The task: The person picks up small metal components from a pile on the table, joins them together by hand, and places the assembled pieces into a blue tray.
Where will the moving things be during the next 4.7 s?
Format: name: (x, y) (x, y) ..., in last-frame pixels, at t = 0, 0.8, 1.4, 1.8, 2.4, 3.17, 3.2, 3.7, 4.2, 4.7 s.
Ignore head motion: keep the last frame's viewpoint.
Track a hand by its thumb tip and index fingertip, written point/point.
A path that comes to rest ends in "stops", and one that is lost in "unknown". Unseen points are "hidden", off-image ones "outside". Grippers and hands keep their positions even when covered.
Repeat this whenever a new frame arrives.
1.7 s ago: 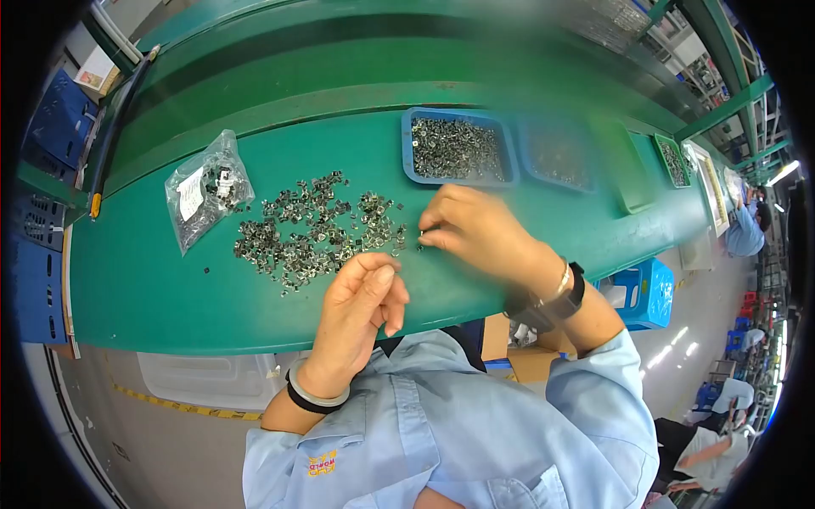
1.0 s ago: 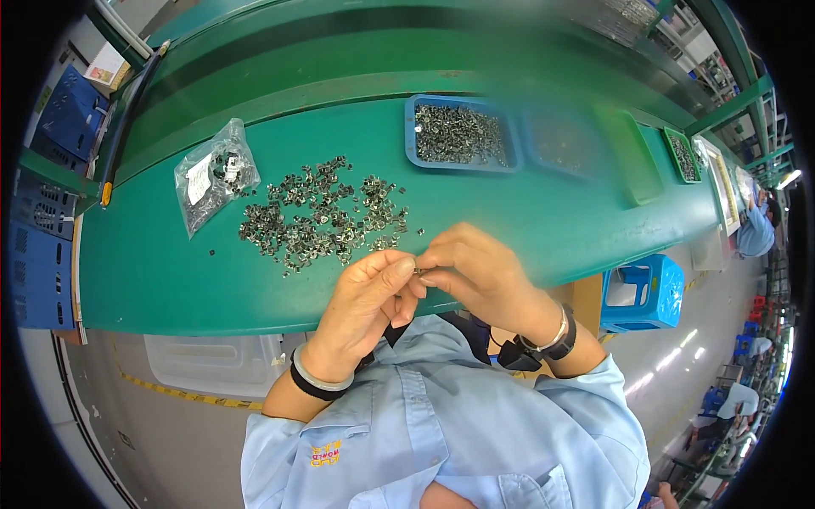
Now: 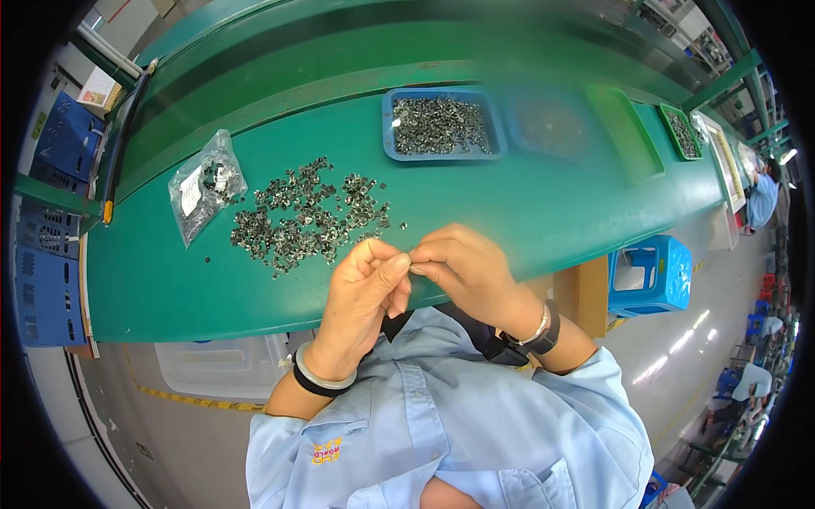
small metal component: (404, 225) (404, 225) (404, 225) (404, 225) (407, 238) (400, 260) (400, 259) (406, 265) (414, 260) (404, 266)
left hand: (395, 255)/(398, 262) (394, 267)/(402, 270) (400, 253)/(409, 259) (349, 249)/(361, 243) (372, 250)/(386, 249) (381, 254)/(396, 260) (379, 254)/(396, 259) (391, 255)/(398, 262) (393, 252)/(405, 259) (382, 258)/(394, 263)
right hand: (419, 265)/(418, 256) (416, 278)/(418, 269) (418, 264)/(418, 254) (442, 132)/(437, 120) (415, 251)/(412, 233) (411, 267)/(411, 254) (411, 267)/(412, 254) (412, 270)/(415, 258) (421, 264)/(423, 254) (407, 270)/(412, 262)

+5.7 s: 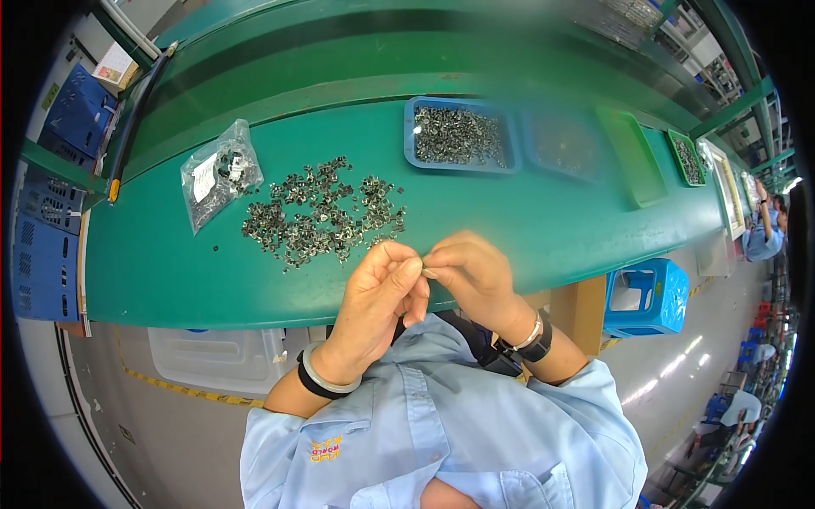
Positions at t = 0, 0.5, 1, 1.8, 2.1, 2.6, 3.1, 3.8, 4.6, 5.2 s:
small metal component: (400, 190) (400, 190) (400, 190) (400, 190) (400, 193) (403, 246) stops
left hand: (410, 259)/(416, 265) (411, 252)/(420, 261) (410, 253)/(416, 267) (372, 258)/(383, 259) (372, 255)/(386, 258) (391, 245)/(411, 246) (391, 243)/(418, 253) (385, 244)/(410, 245) (392, 249)/(399, 250) (388, 251)/(397, 259)
right hand: (428, 270)/(431, 260) (435, 262)/(433, 255) (435, 265)/(431, 258) (419, 187)/(414, 170) (411, 202)/(408, 187) (414, 257)/(412, 238) (416, 254)/(408, 234) (410, 252)/(404, 237) (415, 253)/(416, 236) (413, 257)/(414, 242)

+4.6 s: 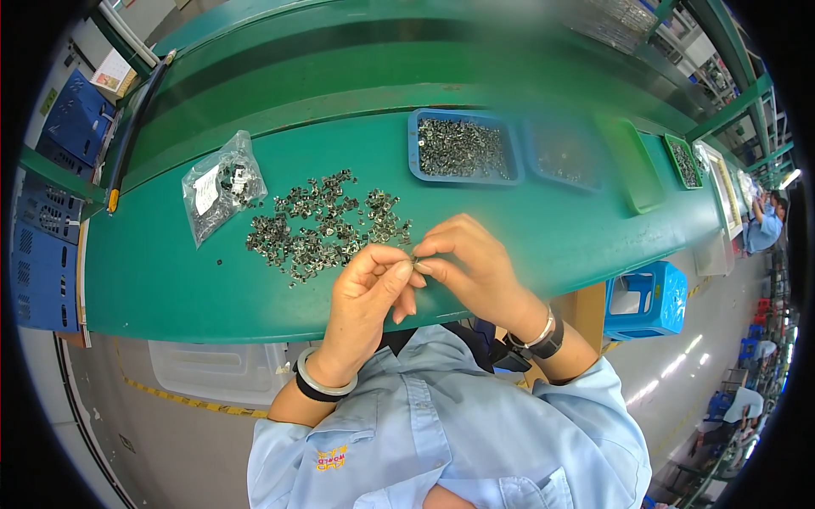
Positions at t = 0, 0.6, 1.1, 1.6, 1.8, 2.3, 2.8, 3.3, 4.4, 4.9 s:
small metal component: (415, 260) (410, 262) (417, 265) (425, 266) (429, 262) (432, 273) (442, 265) (437, 281) (435, 275) hidden
left hand: (400, 263)/(406, 264) (396, 265)/(405, 273) (398, 261)/(408, 273) (405, 259)/(417, 265) (411, 257)/(421, 265) (417, 260)/(418, 271) (419, 260)/(423, 268) (415, 272)/(426, 273) (417, 265)/(426, 276) (394, 270)/(408, 250)
right hand: (422, 266)/(424, 250) (420, 271)/(421, 256) (428, 273)/(428, 260) (431, 272)/(434, 257) (435, 269)/(438, 254) (436, 276)/(440, 266) (445, 272)/(446, 263) (436, 284)/(441, 274) (440, 275)/(443, 270) (448, 168)/(444, 157)

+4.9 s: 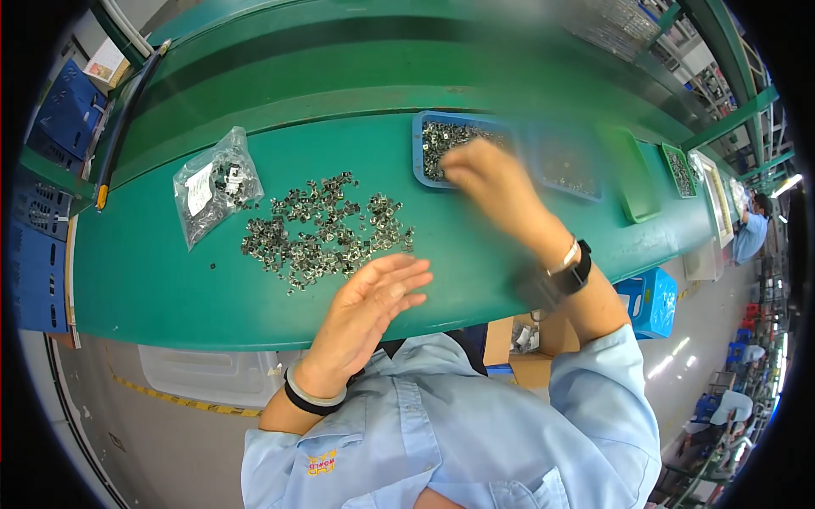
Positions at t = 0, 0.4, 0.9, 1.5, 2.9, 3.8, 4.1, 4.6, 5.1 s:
small metal component: hidden hidden (412, 217) (424, 260) (422, 281) (431, 285) (431, 293) (427, 291) hidden
left hand: (398, 280)/(411, 258) (384, 268)/(392, 244) (396, 282)/(408, 265) (409, 267)/(425, 257) (411, 280)/(416, 282) (409, 279)/(417, 286) (411, 284)/(423, 291) (410, 282)/(417, 290) (377, 276)/(390, 279)
right hand: (453, 174)/(449, 163) (431, 232)/(422, 221) (424, 223)/(421, 213) (431, 272)/(428, 252) (431, 287)/(432, 273) (434, 294)/(441, 283) (435, 298)/(442, 289) (431, 296)/(436, 289) (455, 200)/(453, 191)

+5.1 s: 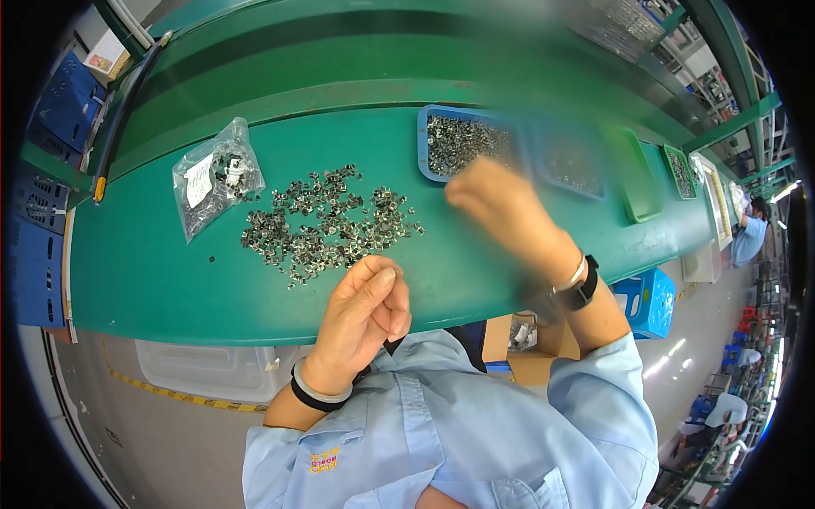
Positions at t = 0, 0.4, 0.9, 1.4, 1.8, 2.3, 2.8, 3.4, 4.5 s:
small metal component: (420, 230) (420, 230) (430, 245) (433, 247) (431, 249) (428, 251) (425, 253) (429, 257) (424, 266)
left hand: (380, 270)/(393, 273) (388, 269)/(399, 272) (411, 246)/(424, 243) (415, 234)/(421, 235) (402, 225)/(416, 216) (385, 229)/(415, 213) (408, 251)/(425, 252) (415, 254)/(426, 252) (409, 262)/(420, 258)
right hand: (459, 195)/(458, 185) (433, 238)/(432, 227) (443, 247)/(439, 238) (443, 257)/(436, 247) (448, 238)/(449, 226) (427, 260)/(426, 248) (436, 261)/(436, 245) (440, 262)/(439, 245) (434, 272)/(436, 260)

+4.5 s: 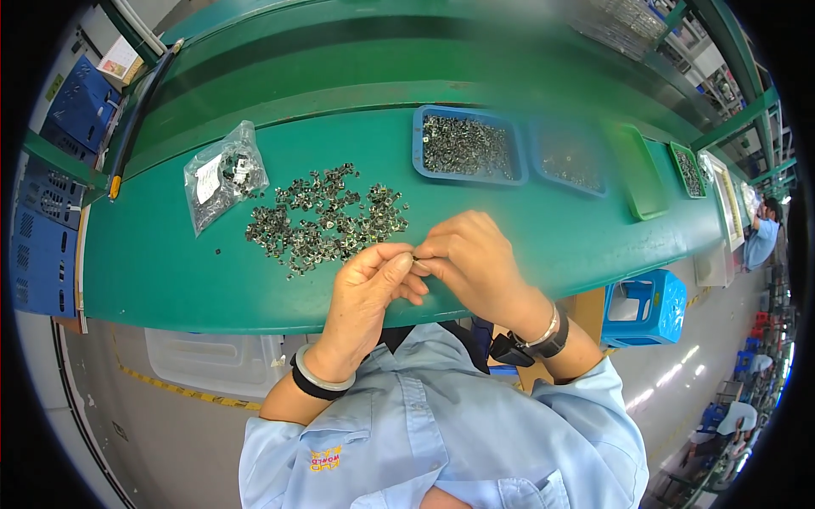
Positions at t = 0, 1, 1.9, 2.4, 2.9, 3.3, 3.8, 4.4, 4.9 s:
small metal component: (414, 258) (415, 273) (415, 277) (415, 280) (421, 268) hidden hidden hidden hidden
small metal component: (405, 206) (405, 206) (405, 206) (405, 206) (405, 206) (405, 206) (402, 212) (424, 256) (427, 261)
left hand: (402, 255)/(414, 252) (401, 270)/(410, 273) (395, 270)/(406, 279) (399, 270)/(403, 278) (399, 260)/(412, 267) (381, 259)/(392, 258) (385, 262)/(396, 261) (412, 262)/(418, 262) (408, 261)/(415, 263)
right hand: (426, 266)/(427, 252) (422, 280)/(427, 270) (419, 285)/(426, 275) (416, 285)/(422, 278) (426, 275)/(433, 265) (455, 158)/(452, 146) (416, 215)/(414, 209) (429, 266)/(431, 252) (438, 270)/(438, 257)

